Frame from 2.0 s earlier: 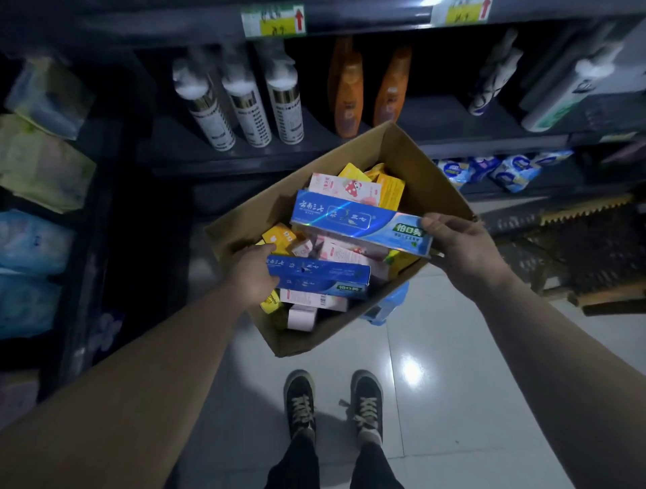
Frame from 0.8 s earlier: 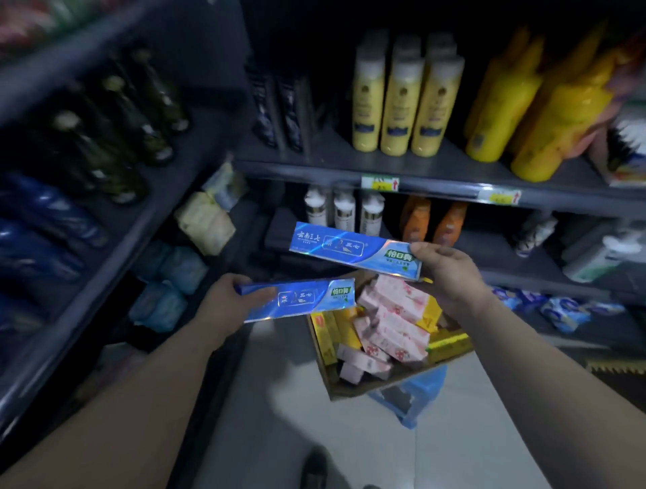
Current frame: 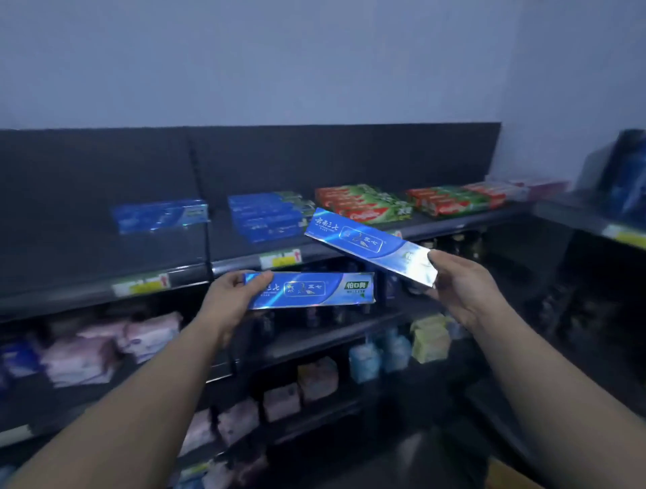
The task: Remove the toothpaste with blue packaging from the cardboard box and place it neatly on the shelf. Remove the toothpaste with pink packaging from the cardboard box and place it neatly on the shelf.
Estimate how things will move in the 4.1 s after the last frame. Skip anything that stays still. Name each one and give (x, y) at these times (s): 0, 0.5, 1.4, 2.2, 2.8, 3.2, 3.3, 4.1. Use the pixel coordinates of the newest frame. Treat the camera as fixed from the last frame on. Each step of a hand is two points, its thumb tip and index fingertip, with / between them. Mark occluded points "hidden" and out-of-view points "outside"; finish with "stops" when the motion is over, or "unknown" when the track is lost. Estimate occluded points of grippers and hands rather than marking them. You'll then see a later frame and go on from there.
blue toothpaste box: (371, 247) (251, 197) (230, 216) (193, 244) (198, 238) stops
blue toothpaste box: (309, 289) (172, 244) (167, 239) (193, 229) stops
left hand: (273, 275)/(269, 281) (111, 222)/(103, 227) (129, 219)/(125, 220) (96, 208)/(94, 206) (193, 228)/(193, 216) (346, 299)/(350, 285) (393, 332)/(395, 319) outside
right hand: (425, 257)/(419, 256) (273, 191)/(274, 190) (231, 185)/(231, 182) (206, 221)/(214, 206) (246, 236)/(256, 215) (409, 335)/(425, 311) (476, 388)/(493, 365) outside

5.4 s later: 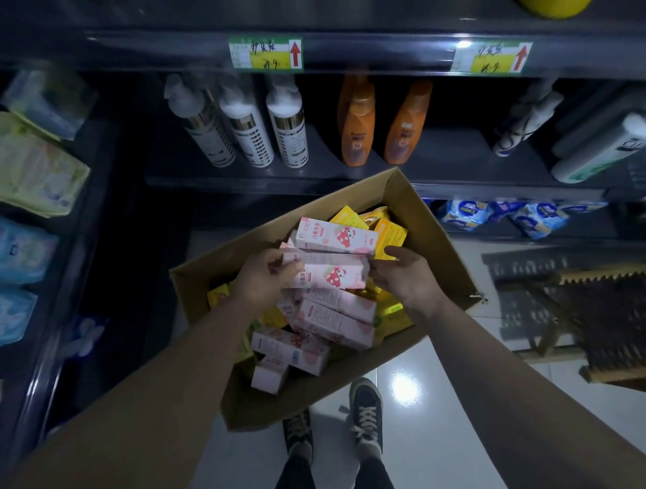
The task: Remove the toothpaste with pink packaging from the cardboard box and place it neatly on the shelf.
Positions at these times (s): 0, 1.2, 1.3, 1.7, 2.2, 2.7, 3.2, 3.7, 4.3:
pink toothpaste box: (337, 236) (331, 218) (316, 203) (134, 148) hidden hidden hidden hidden hidden
pink toothpaste box: (323, 274) (215, 278) (177, 278) outside hidden hidden hidden hidden hidden
left hand: (301, 261)/(297, 257) (178, 258)/(188, 268) (142, 263)/(151, 269) outside unknown
right hand: (371, 266)/(381, 255) (343, 230)/(351, 212) (331, 207)/(340, 191) (44, 146)/(48, 67) unknown

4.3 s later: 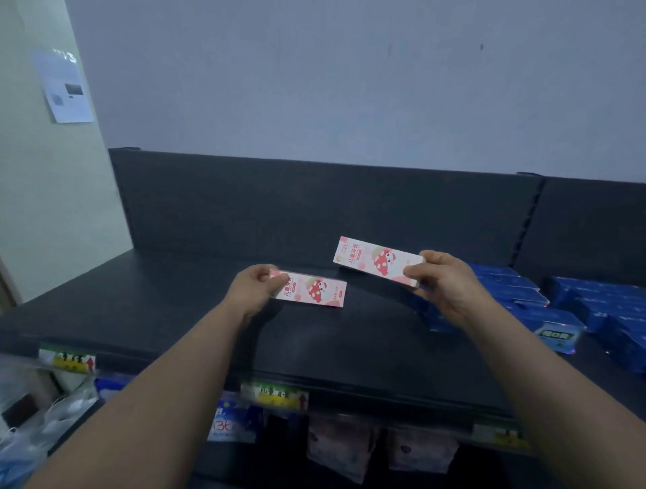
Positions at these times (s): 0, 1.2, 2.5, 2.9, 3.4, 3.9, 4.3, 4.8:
pink toothpaste box: (378, 261) (322, 271) hidden hidden hidden hidden hidden hidden
pink toothpaste box: (308, 289) (321, 259) hidden hidden hidden hidden hidden hidden
left hand: (287, 278)/(282, 273) (284, 248)/(284, 251) outside unknown
right hand: (402, 274)/(410, 259) (349, 284)/(355, 266) outside unknown

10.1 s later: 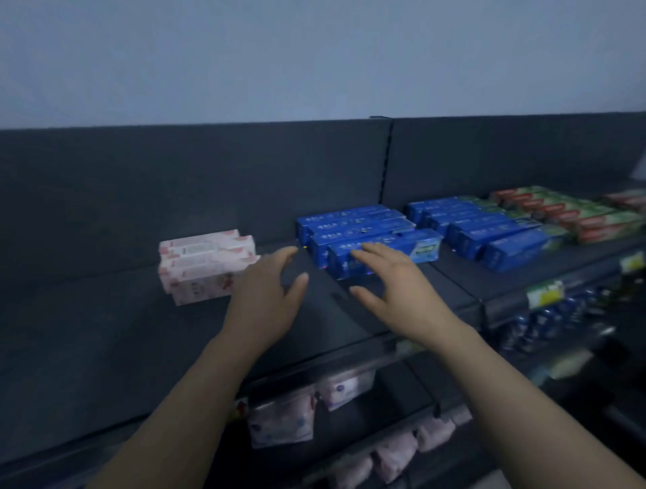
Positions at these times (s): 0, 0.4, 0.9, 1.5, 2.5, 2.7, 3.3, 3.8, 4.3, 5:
left hand: (305, 274)/(295, 251) (590, 341)/(563, 306) outside outside outside outside outside outside outside outside/(628, 404)
right hand: (350, 287)/(352, 246) outside outside outside outside outside outside outside outside outside

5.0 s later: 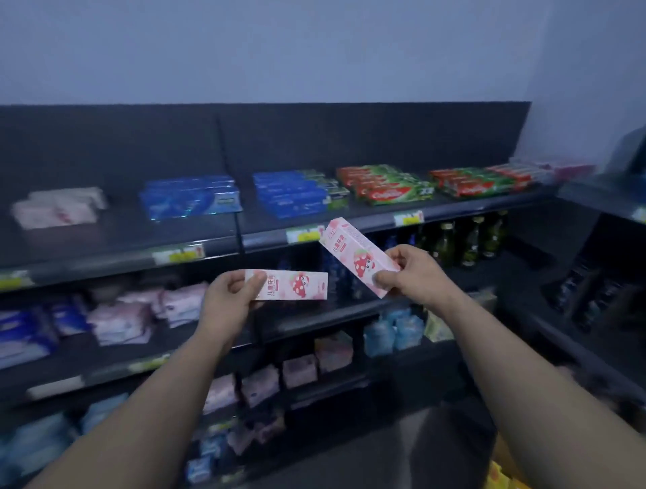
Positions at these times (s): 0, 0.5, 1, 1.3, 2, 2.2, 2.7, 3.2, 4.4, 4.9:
pink toothpaste box: (287, 285) (16, 270) (5, 225) (47, 223) (59, 215) (61, 212) (61, 212) (61, 212) hidden hidden
pink toothpaste box: (360, 257) (140, 229) (96, 190) (102, 183) (71, 220) (60, 223) (51, 224) (51, 224) hidden hidden
left hand: (262, 279)/(261, 281) outside outside (6, 213)/(9, 216) (15, 211)/(16, 216) outside/(0, 213) outside (120, 228)/(128, 218) (527, 436)/(531, 428) (562, 479)/(563, 472)
right hand: (375, 280)/(381, 267) (154, 251)/(164, 233) (108, 206)/(118, 193) (114, 196)/(123, 186) (93, 221)/(91, 209) (83, 225)/(89, 210) (73, 221)/(97, 196) (170, 246)/(190, 224) outside outside

